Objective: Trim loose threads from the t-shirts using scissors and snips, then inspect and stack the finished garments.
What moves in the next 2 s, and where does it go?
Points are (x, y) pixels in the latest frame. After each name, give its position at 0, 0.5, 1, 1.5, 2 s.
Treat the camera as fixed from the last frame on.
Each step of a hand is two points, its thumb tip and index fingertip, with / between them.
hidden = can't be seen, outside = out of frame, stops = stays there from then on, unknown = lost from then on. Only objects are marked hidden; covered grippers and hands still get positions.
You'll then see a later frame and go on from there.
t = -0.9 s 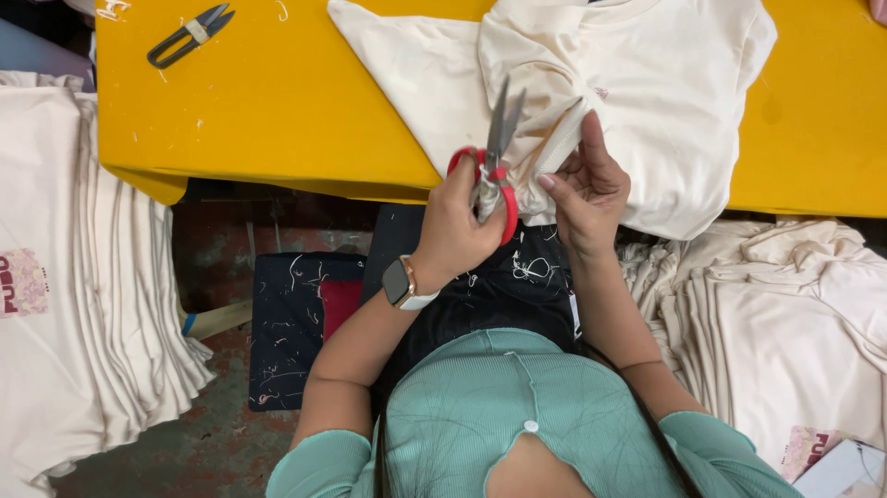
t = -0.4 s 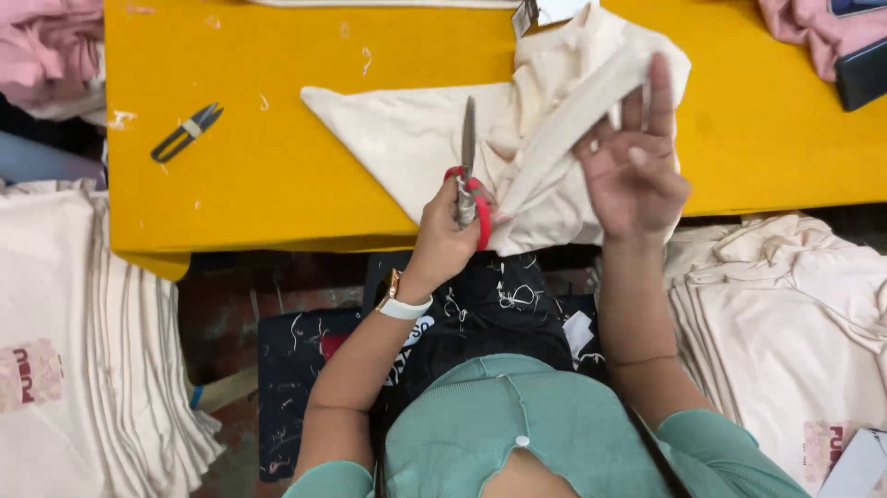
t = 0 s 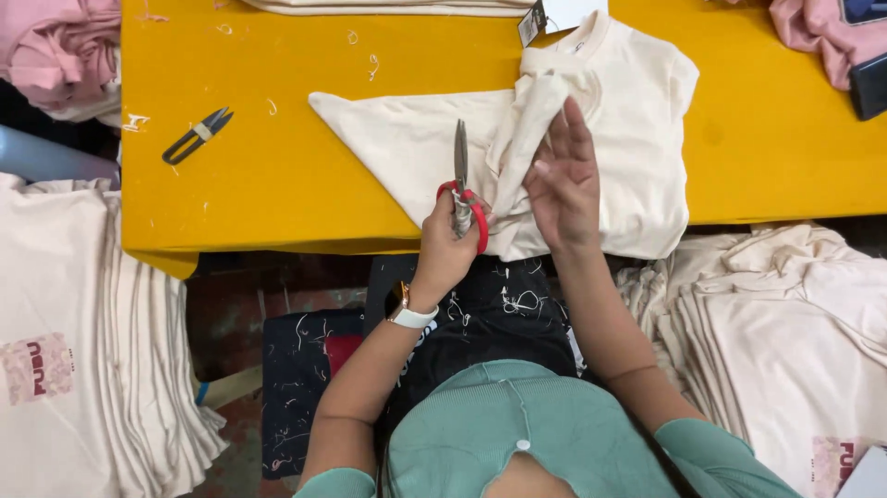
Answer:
red-handled scissors: (462, 191) (468, 221) (481, 229) (495, 217) (498, 214)
left hand: (492, 216)/(479, 202) (483, 246)/(482, 228) (467, 261)/(464, 243) (477, 256)/(482, 225) (483, 257)/(487, 222)
right hand: (538, 167)/(570, 104) (529, 175)/(545, 129) (522, 192)/(562, 132) (519, 194)/(561, 141) (528, 191)/(563, 138)

